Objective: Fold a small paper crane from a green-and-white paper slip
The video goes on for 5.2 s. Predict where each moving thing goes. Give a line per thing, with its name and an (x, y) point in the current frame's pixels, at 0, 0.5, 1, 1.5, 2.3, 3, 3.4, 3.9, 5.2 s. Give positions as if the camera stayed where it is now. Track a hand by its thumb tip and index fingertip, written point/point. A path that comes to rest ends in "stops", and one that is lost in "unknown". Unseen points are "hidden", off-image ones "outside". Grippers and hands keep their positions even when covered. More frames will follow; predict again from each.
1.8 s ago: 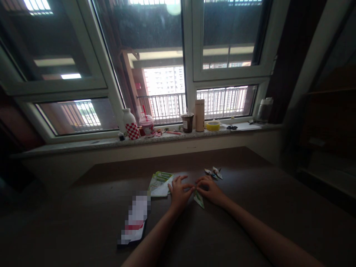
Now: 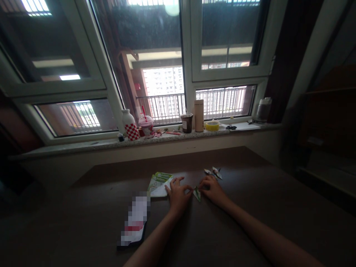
left hand: (191, 191)/(193, 191) (192, 190)/(193, 191) (194, 192)/(195, 190) (195, 191)/(194, 190) (194, 190)/(193, 190) (195, 194)/(194, 191) (198, 200)/(195, 192) (195, 196)/(194, 191) (192, 191)/(193, 191)
right hand: (200, 189)/(199, 190) (202, 191)/(199, 192) (198, 189)/(198, 188) (197, 189)/(197, 188) (199, 190)/(197, 188) (198, 192)/(197, 189) (198, 193)/(196, 189) (199, 200)/(197, 189) (200, 189)/(199, 189)

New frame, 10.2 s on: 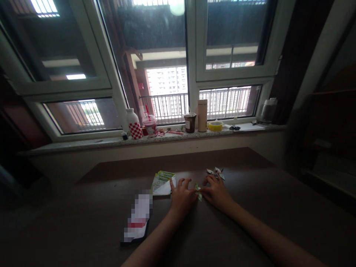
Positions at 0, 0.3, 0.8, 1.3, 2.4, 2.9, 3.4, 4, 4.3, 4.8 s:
left hand: (198, 194)/(198, 192) (197, 194)/(197, 192) (196, 195)/(195, 193) (194, 194)/(194, 194) (199, 195)/(197, 184) (196, 193)/(193, 183) (195, 192)/(190, 183) (194, 191)/(188, 181) (194, 191)/(193, 184) (189, 190)/(191, 189)

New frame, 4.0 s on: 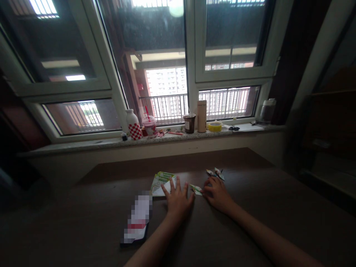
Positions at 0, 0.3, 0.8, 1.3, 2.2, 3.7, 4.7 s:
left hand: (194, 192)/(187, 182) (193, 192)/(193, 185) (189, 191)/(191, 190) (189, 189)/(192, 187) (197, 194)/(198, 187) (195, 195)/(197, 189) (195, 194)/(196, 191)

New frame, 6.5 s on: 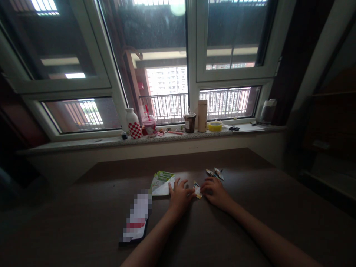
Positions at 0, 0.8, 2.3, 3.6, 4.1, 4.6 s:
right hand: (205, 193)/(200, 194) (204, 193)/(200, 193) (202, 189)/(200, 189) (200, 188)/(199, 189) stops

